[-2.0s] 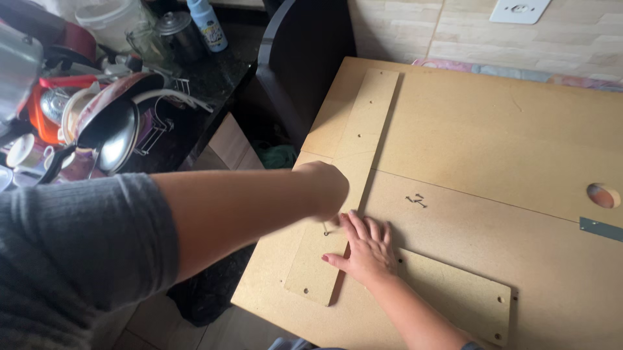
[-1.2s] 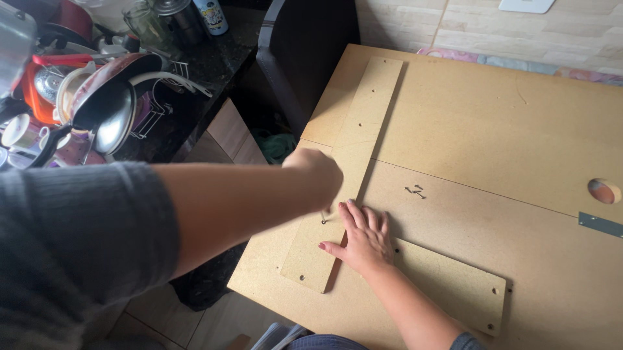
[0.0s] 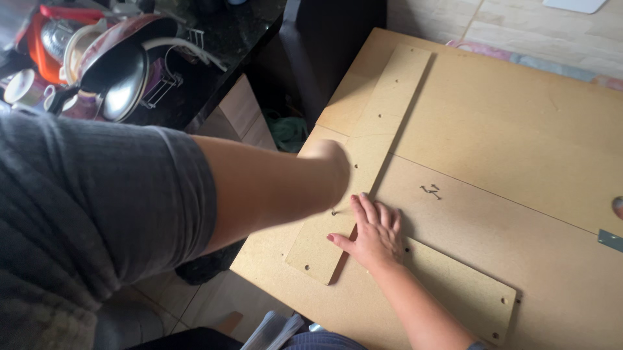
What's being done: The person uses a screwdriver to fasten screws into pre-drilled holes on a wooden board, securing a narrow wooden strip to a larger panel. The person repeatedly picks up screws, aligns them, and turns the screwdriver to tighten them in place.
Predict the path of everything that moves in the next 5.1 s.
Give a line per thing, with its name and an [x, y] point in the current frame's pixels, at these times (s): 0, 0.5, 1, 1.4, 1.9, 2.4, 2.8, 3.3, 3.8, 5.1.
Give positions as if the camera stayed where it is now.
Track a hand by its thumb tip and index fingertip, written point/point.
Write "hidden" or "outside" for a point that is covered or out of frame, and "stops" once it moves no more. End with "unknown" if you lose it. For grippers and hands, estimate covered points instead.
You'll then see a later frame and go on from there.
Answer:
orange and black screwdriver: hidden [321, 190] [322, 192] [323, 193] [322, 196] [320, 199] [325, 199] [332, 199] [340, 200] [310, 185]
left hand: [330, 201]/[321, 190] [335, 184]/[317, 183] [329, 216]/[331, 200] [329, 192]/[315, 198] [301, 214]/[300, 210] [315, 197]/[305, 190] [309, 218]/[306, 212] [302, 209]/[300, 202] [316, 225]/[312, 216] [309, 198]/[307, 195]
right hand: [328, 238]/[354, 195] [331, 238]/[356, 196] [330, 240]/[357, 203] [331, 240]/[356, 198] [325, 241]/[350, 197] [326, 238]/[353, 196] [322, 237]/[349, 195] [323, 237]/[349, 196] [336, 242]/[355, 203] [358, 184]/[359, 183]

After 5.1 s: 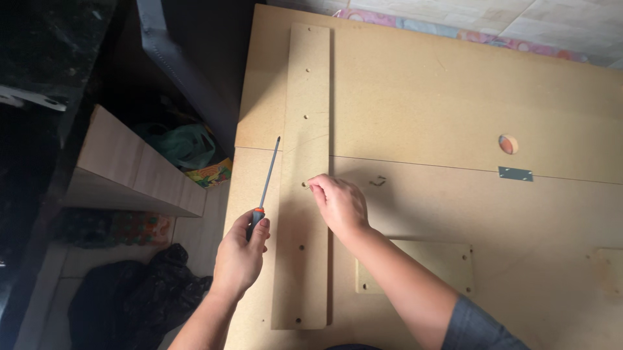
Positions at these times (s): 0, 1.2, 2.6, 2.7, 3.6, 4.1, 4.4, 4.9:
orange and black screwdriver: [261, 205] [235, 203] [298, 148] [299, 149] [316, 145] [320, 134] [322, 128] [312, 175]
left hand: [268, 222]/[260, 215] [238, 218]/[230, 210] [313, 147]/[299, 124] [316, 148]/[300, 125] [332, 155]/[325, 125] [332, 140]/[330, 111] [335, 134]/[335, 107] [328, 136]/[341, 110]
right hand: [314, 185]/[314, 183] [308, 181]/[306, 175] [302, 186]/[305, 186] [302, 186]/[306, 185] [302, 185]/[306, 184] [301, 184]/[307, 180] [289, 190]/[315, 167] [291, 190]/[314, 167]

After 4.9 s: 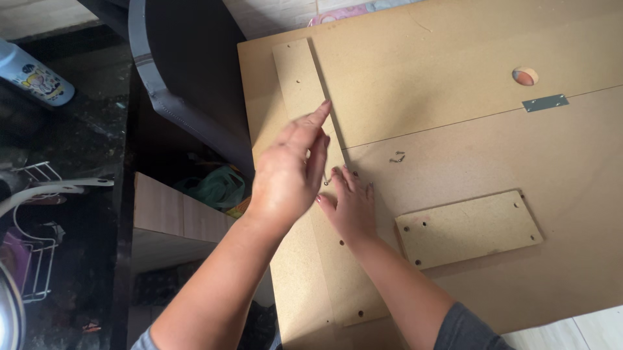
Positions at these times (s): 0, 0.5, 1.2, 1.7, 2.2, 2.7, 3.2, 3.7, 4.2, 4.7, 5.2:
orange and black screwdriver: [324, 175] [329, 151] [329, 143] [318, 172] [324, 173] [329, 175] [288, 152] [249, 130] [292, 174] stops
left hand: [328, 134]/[332, 106] [335, 155]/[338, 117] [341, 150]/[339, 118] [328, 146]/[297, 142] [322, 179]/[324, 162] [314, 165]/[314, 156] [340, 157]/[347, 137] [267, 122]/[259, 133] [302, 171]/[295, 164] stops
right hand: [319, 197]/[335, 169] [323, 194]/[333, 172] [326, 194]/[332, 178] [324, 193]/[331, 179] [325, 192]/[333, 175] [324, 190]/[334, 175] [322, 194]/[334, 175] [326, 198]/[334, 183] [339, 158]/[349, 137] [341, 158]/[346, 136] [338, 156]/[342, 133]

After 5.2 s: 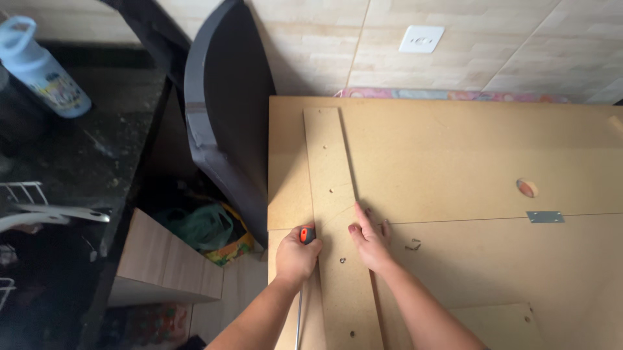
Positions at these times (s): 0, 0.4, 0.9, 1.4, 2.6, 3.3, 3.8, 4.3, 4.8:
orange and black screwdriver: [307, 239] [280, 217] [349, 199] [354, 201] [373, 217] [356, 251] [345, 243] [358, 257] [340, 247]
long narrow wooden strip: [339, 238] [356, 249] stops
left hand: [318, 243]/[313, 229] [287, 197]/[286, 196] [368, 198]/[353, 184] [374, 202]/[357, 188] [393, 225]/[375, 205] [338, 244]/[330, 238] [344, 249]/[325, 232] [340, 253]/[337, 242] [318, 232]/[305, 231]
right hand: [351, 225]/[356, 203] [355, 230]/[357, 207] [348, 261]/[351, 247] [348, 260]/[349, 251] [347, 261]/[347, 252] [342, 259]/[341, 251] [335, 255]/[338, 251] [340, 256]/[335, 249] [333, 259]/[337, 255]

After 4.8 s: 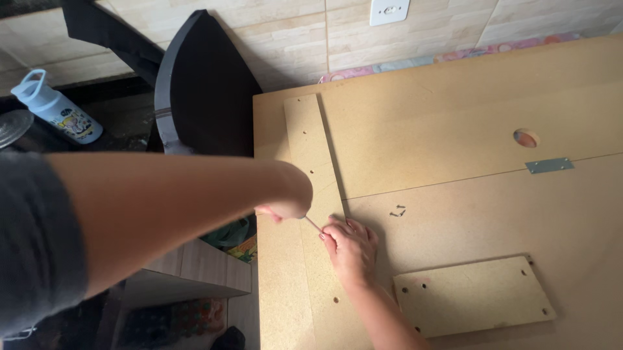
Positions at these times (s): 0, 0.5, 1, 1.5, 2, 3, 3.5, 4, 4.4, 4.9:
orange and black screwdriver: [310, 220] [309, 215] [315, 222] [320, 224] [312, 216] [317, 220] [322, 227] [299, 222] [304, 223] [309, 224]
left hand: [285, 208]/[276, 209] [326, 200]/[295, 199] [308, 222]/[304, 203] [305, 205]/[305, 198] [302, 211]/[284, 198] [303, 224]/[294, 202] [300, 210]/[291, 200] [311, 213]/[290, 221] [309, 232]/[296, 212] [295, 221]/[279, 228]
right hand: [321, 235]/[325, 232] [333, 236]/[326, 226] [333, 236]/[325, 225] [336, 238]/[328, 227] [337, 238]/[329, 226] [337, 238]/[329, 227] [336, 240]/[330, 229] [337, 240]/[330, 228] [332, 239]/[330, 229] [329, 237]/[325, 231]

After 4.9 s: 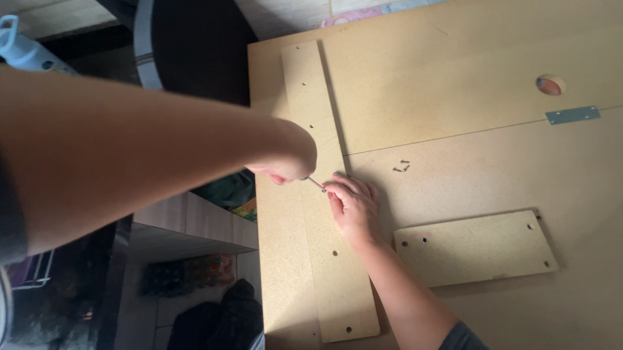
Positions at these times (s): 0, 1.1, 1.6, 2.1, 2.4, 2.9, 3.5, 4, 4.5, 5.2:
orange and black screwdriver: [309, 179] [326, 181] [314, 174] [302, 168] [302, 168] [302, 169] [317, 182] [320, 184] [294, 183] [259, 181]
small dark screw: [324, 191] [326, 187] [326, 187] [326, 187] [321, 190] [322, 191] [322, 191] [325, 191] [321, 193] [298, 183]
left hand: [294, 176]/[277, 183] [305, 172]/[296, 163] [294, 184]/[285, 166] [312, 160]/[286, 170] [293, 180]/[283, 168] [310, 162]/[288, 166] [328, 182]/[306, 170] [290, 179]/[280, 173] [290, 183]/[282, 179] [247, 191]/[244, 187]
right hand: [332, 195]/[327, 188] [334, 193]/[330, 186] [335, 192]/[333, 183] [334, 194]/[329, 188] [332, 196]/[329, 187] [332, 196]/[331, 183] [328, 194]/[333, 180] [330, 194]/[334, 181] [372, 188]/[382, 176] [408, 175]/[409, 171]

